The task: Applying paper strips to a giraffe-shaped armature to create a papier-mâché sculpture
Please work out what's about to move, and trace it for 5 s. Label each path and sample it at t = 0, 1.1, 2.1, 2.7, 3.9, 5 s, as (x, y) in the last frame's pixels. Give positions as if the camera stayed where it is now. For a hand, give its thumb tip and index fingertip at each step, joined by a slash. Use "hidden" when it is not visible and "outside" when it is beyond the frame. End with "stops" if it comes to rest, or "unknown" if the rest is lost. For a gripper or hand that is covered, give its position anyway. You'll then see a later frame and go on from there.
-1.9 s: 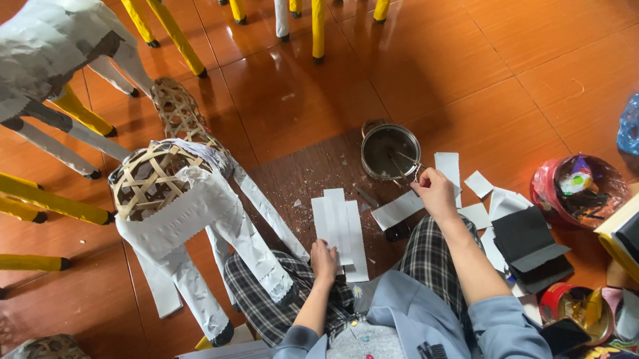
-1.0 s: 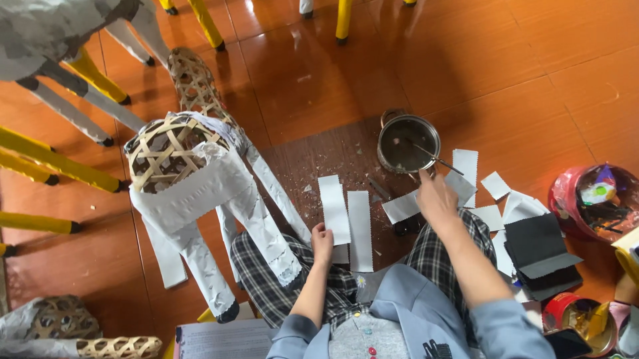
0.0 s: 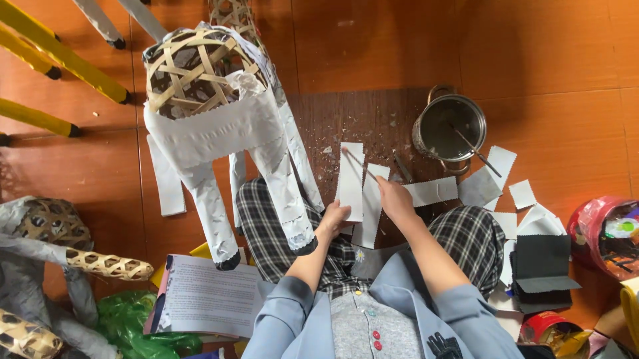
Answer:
thin glue applicator stick: (361, 166) (371, 242) (383, 179) (461, 149) (463, 193) (463, 193)
white paper strip: (350, 182) (352, 179) (349, 179) (353, 176) (231, 84) (217, 102)
left hand: (354, 205)/(347, 199) (347, 196)/(341, 198) (345, 219)/(353, 211) (356, 211)/(358, 208) (133, 139)/(127, 110) (137, 145)/(134, 117)
right hand: (381, 186)/(376, 179) (393, 258)/(387, 252) (384, 190)/(380, 178) (455, 180)/(458, 170) (272, 80)/(278, 88) (260, 105)/(252, 91)

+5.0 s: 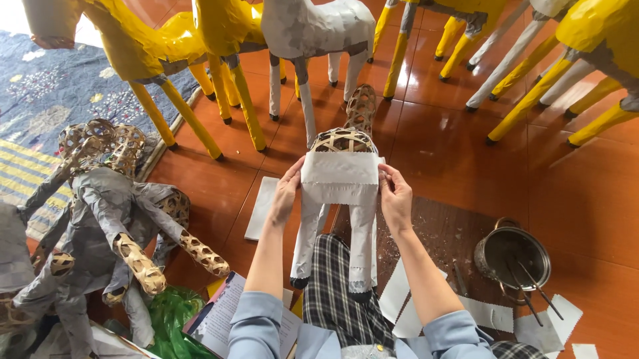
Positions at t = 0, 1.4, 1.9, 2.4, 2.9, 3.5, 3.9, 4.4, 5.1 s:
thin glue applicator stick: (524, 294) (536, 306) (502, 283) (462, 272) (431, 262) (427, 322) (440, 317) (440, 250) (452, 263)
white paper strip: (395, 291) (395, 291) (407, 275) (410, 273) (409, 275) (410, 275) (407, 272) (409, 274) (413, 275)
left hand: (299, 171)/(305, 156) (358, 299)/(366, 286) (405, 313)/(403, 286) (404, 299)/(397, 288) (402, 300)/(401, 295) (397, 292)/(398, 292) (396, 291)/(396, 290) (400, 300)/(394, 291) (397, 308)/(403, 303)
right hand: (381, 175)/(379, 166) (498, 281)/(499, 275) (486, 301)/(485, 299) (465, 295)/(458, 287) (443, 302)/(438, 286) outside/(435, 351) (451, 355)/(444, 345) (440, 280)/(435, 271) (450, 295)/(446, 281)

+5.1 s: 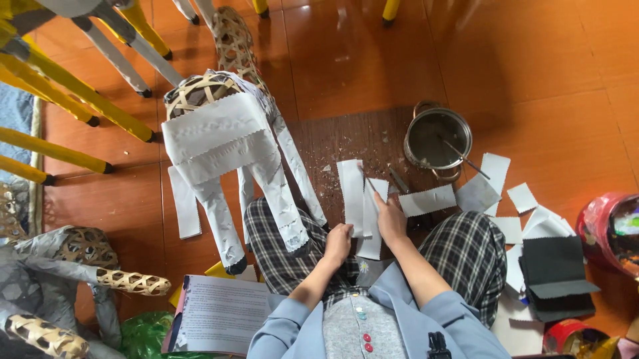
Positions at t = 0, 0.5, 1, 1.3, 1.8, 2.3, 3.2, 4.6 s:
thin glue applicator stick: (367, 179) (443, 161) (442, 169) stops
white paper strip: (352, 197) (353, 186) (328, 202) (302, 224) (68, 208) (100, 124) (119, 125) (77, 123)
left hand: (349, 233)/(353, 226) (364, 215)/(358, 215) (358, 202)/(348, 200) (311, 205)/(311, 204) (133, 129)/(124, 118) (103, 128)/(70, 97) (140, 134)/(143, 119) (150, 151)/(146, 130)
right hand: (380, 207)/(375, 195) (445, 186)/(448, 175) (353, 200)/(353, 197) (324, 208)/(321, 188) (222, 173)/(204, 141) (231, 76)/(225, 67) (233, 95)/(222, 85) (229, 114)/(222, 90)

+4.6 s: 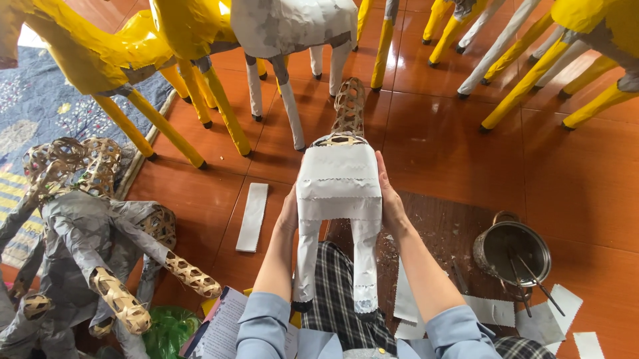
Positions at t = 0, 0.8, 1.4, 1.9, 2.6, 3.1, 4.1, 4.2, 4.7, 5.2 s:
woven bamboo animal armature partly covered in paper: (339, 177) (340, 173) (368, 154) (411, 159) (413, 154) (402, 167) stops
thin glue applicator stick: (519, 284) (519, 284) (519, 284) (519, 284) (519, 284) (516, 268) (433, 283) (428, 285) (458, 304) (534, 276)
white paper strip: (339, 164) (391, 148) (391, 148) (391, 148) (391, 148) (391, 148) (410, 273) (410, 268) (426, 267) (421, 280)
left hand: (289, 175)/(290, 157) (299, 181)/(296, 163) (341, 258)/(325, 212) (375, 201)/(364, 171) (367, 213)/(359, 195) (363, 260)/(363, 251) (354, 250)/(383, 253) (356, 249)/(384, 253) (370, 249)/(394, 254) (377, 251)/(399, 255)
right hand: (383, 175)/(376, 152) (408, 198)/(393, 180) (382, 278)/(388, 232) (403, 210)/(409, 196) (400, 225)/(408, 209) (515, 293)/(519, 284) (477, 297)/(466, 287) (471, 296)/(459, 290) (472, 320)/(467, 310) (556, 312)/(555, 311)

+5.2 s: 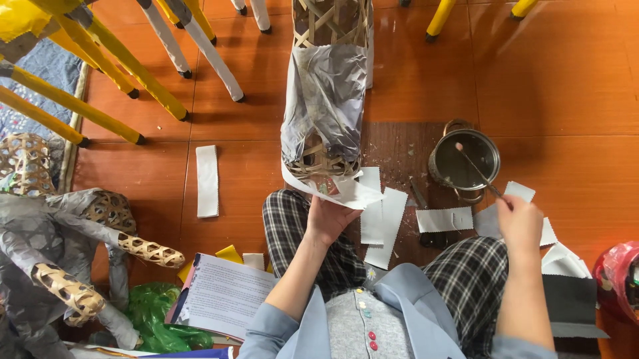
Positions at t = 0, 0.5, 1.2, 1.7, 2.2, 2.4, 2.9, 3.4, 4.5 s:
thin glue applicator stick: (482, 175) (473, 189) stops
white paper strip: (332, 194) (329, 179) (367, 166) (362, 157) (355, 158) (355, 161) (348, 167) (320, 177) (320, 177)
left hand: (323, 182)/(346, 182) (313, 189)/(338, 192) (360, 160)/(364, 158) (360, 157)/(358, 156) (354, 148)/(354, 119) (354, 149)/(353, 120) (351, 141)/(350, 120) (266, 129)/(253, 110) (298, 158)/(297, 158)
right hand: (501, 203)/(501, 202) (359, 188)/(360, 182) (370, 162)/(382, 132) (361, 145)/(362, 147) (360, 142)/(355, 132) (373, 151)/(373, 132) (360, 135)/(338, 146) (368, 148)/(365, 141) (335, 180)/(349, 155)

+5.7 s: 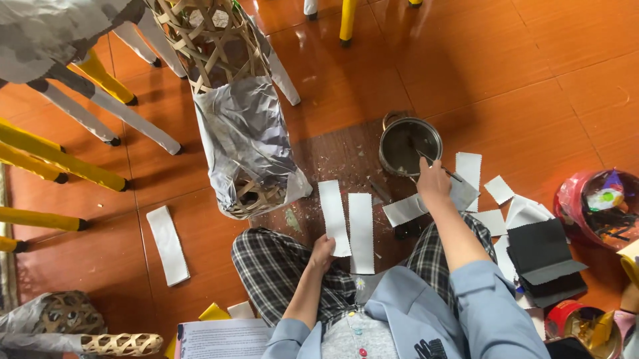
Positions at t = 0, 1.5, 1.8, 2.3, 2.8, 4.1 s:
thin glue applicator stick: (421, 157) (351, 270) (357, 246) (334, 198) (365, 197) (412, 207)
white paper strip: (334, 218) (334, 216) (331, 217) (332, 219) (333, 219) (295, 267)
left hand: (337, 237)/(338, 233) (336, 238)/(337, 237) (334, 236)/(336, 236) (333, 236)/(333, 236) (331, 237)/(331, 237) (293, 269)/(289, 250)
right hand: (423, 178)/(421, 161) (377, 282)/(365, 272) (382, 269)/(369, 259) (356, 223)/(348, 211) (373, 222)/(367, 207) (305, 251)/(299, 250)

